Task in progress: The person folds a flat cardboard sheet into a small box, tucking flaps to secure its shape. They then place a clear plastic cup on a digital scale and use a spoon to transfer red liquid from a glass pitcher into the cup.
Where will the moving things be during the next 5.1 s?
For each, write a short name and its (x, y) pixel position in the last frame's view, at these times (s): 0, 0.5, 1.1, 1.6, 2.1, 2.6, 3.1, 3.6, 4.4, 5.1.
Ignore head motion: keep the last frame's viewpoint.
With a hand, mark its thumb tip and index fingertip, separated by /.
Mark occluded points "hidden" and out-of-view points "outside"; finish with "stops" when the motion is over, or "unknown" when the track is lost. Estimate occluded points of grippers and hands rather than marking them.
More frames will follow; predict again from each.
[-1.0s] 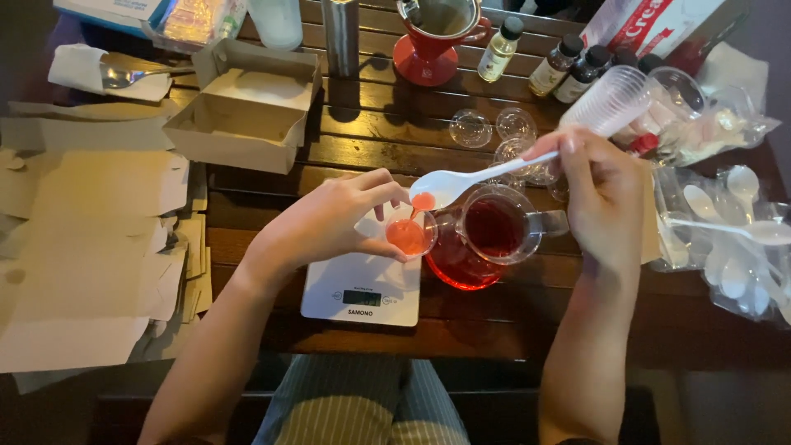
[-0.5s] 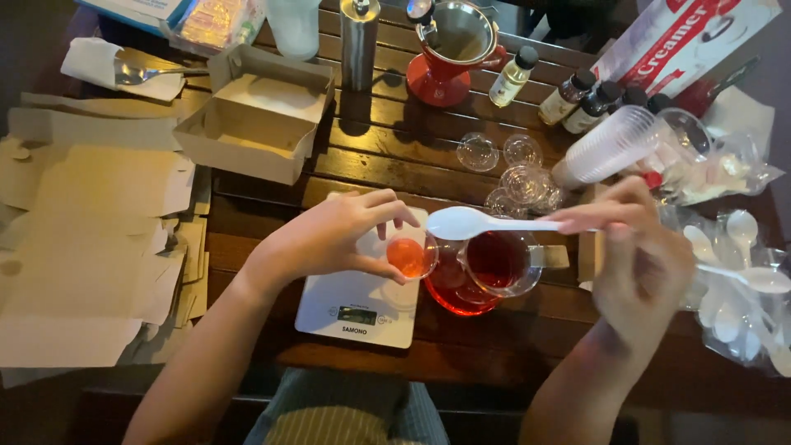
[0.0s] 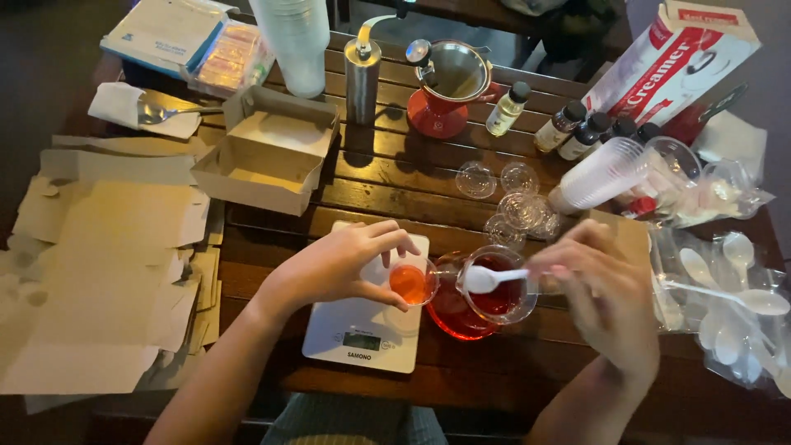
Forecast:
white plastic spoon: (509, 276) (480, 291) (536, 250) (491, 234) (475, 247) (481, 251) (526, 279) (480, 283) (534, 252) (492, 240)
right hand: (548, 269)/(528, 275) (510, 267)/(495, 275) (608, 200)/(581, 222) (576, 205)/(542, 217) (545, 214)/(517, 226) (571, 237)/(529, 244) (602, 243)/(566, 255) (500, 269)/(499, 272) (600, 202)/(571, 222) (558, 214)/(535, 222)

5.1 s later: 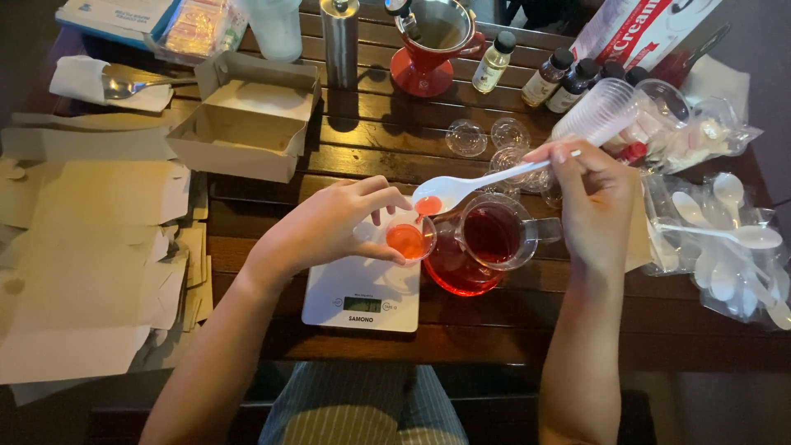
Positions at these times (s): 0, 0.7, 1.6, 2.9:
white plastic spoon: (486, 180) (530, 186) (484, 241) (480, 189)
right hand: (552, 145)/(529, 157) (649, 154)/(607, 171) (502, 215)/(489, 225) (547, 150)/(525, 160)

